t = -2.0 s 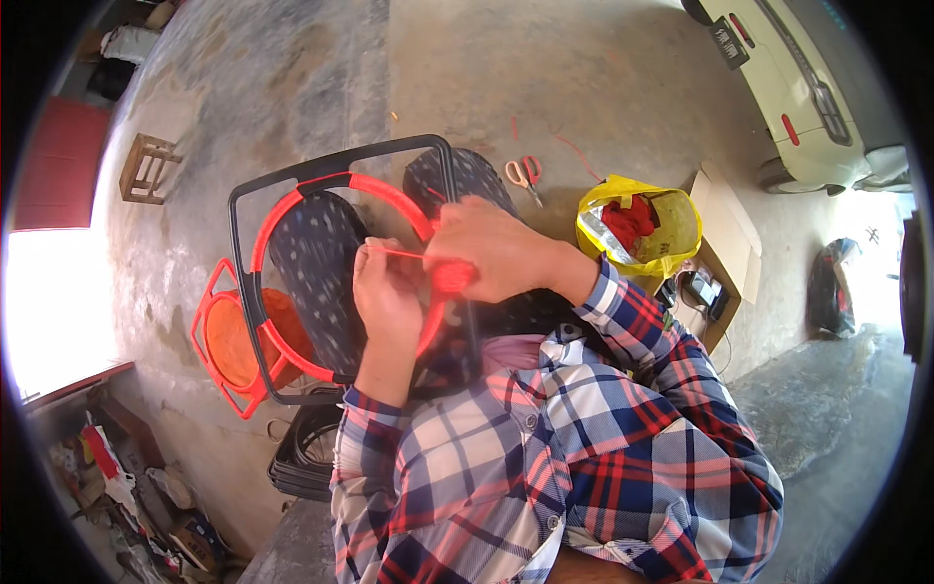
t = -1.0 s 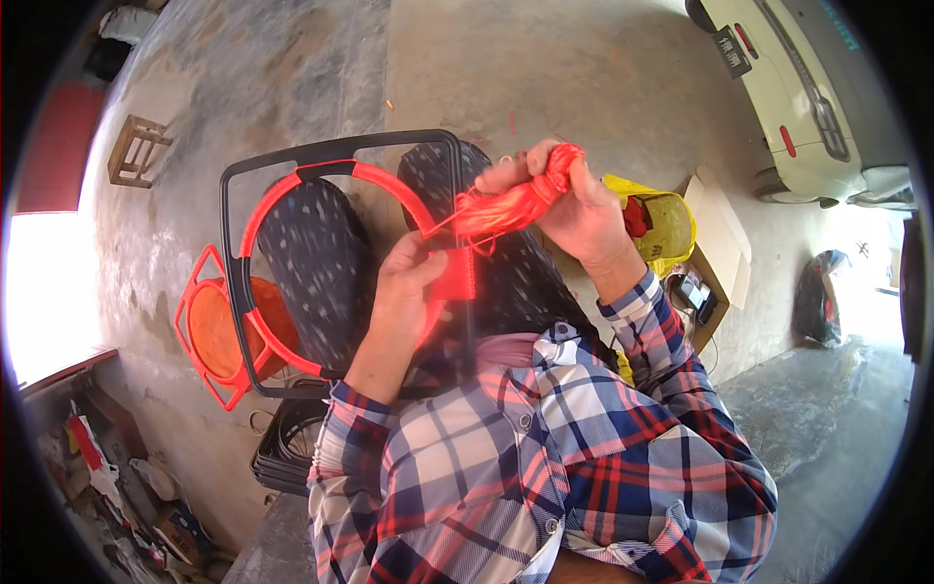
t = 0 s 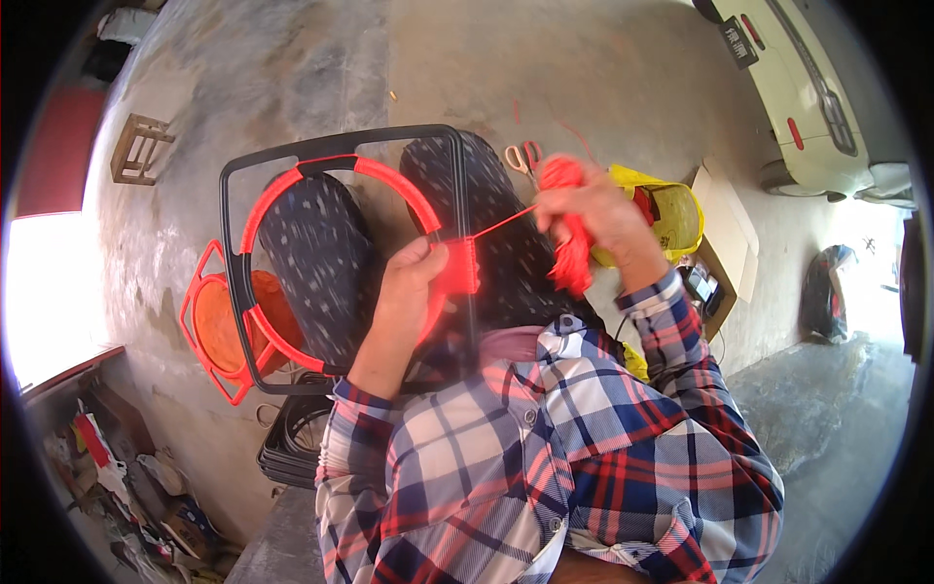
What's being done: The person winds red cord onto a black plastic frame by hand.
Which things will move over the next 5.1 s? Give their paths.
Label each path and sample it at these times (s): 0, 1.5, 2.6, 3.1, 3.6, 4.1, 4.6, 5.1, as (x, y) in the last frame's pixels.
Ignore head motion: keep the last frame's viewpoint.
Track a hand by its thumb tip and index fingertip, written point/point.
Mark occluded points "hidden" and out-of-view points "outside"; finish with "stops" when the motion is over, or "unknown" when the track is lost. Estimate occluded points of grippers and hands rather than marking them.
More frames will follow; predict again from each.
bundle of red cord: (566, 223) (465, 216) (561, 246) (563, 256) (423, 249) (439, 228) (660, 204) (559, 251)
left hand: (441, 244)/(454, 241) (398, 257)/(411, 253) (423, 256)/(454, 230) (429, 262)/(456, 234) (407, 258)/(407, 219) (434, 261)/(444, 237) (427, 250)/(444, 229) (443, 257)/(446, 243)
right hand: (554, 191)/(549, 181) (474, 248)/(466, 206) (534, 243)/(544, 246) (537, 256)/(545, 254) (447, 241)/(434, 210) (494, 244)/(491, 215) (675, 181)/(635, 160) (534, 249)/(522, 208)

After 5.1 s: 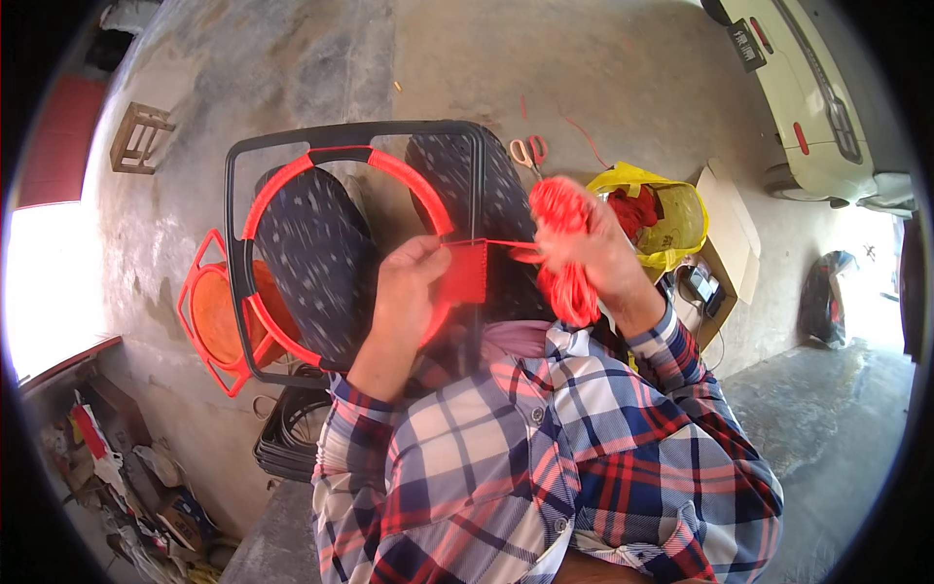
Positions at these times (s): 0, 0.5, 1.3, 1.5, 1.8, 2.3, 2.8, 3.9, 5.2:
bundle of red cord: (565, 248) (749, 207) (437, 257) (496, 185) (632, 236) (548, 251) (603, 263) (439, 219) (561, 274)
left hand: (445, 251)/(449, 237) (403, 221)/(452, 221) (386, 249)/(403, 228) (386, 241)/(411, 227) (388, 228)/(412, 214) (411, 238)/(452, 216) (423, 249)/(450, 226) (425, 247)/(450, 232) (456, 243)/(442, 220)
right hand: (539, 246)/(527, 203) (765, 185)/(756, 178) (445, 253)/(426, 197) (514, 208)/(509, 175) (626, 214)/(626, 217) (528, 243)/(531, 241) (582, 245)/(590, 253) (500, 235)/(498, 206) (554, 289)/(532, 262)

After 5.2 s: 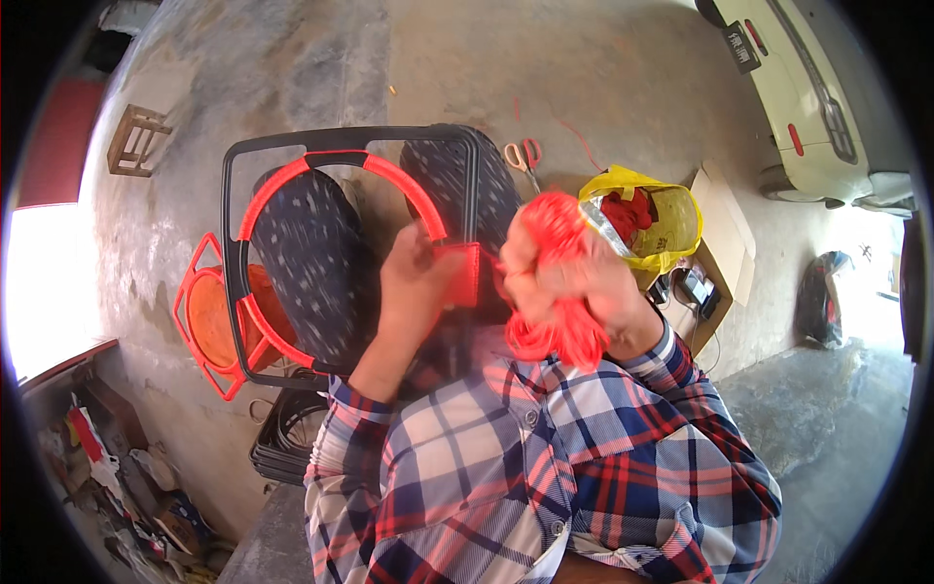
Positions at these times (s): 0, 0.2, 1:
bundle of red cord: (556, 277) (559, 361) (414, 219)
left hand: (451, 247)/(437, 224) (425, 242)/(415, 213) (426, 264)/(432, 239)
right hand: (548, 293)/(527, 266) (565, 357)/(516, 331) (457, 250)/(430, 212)

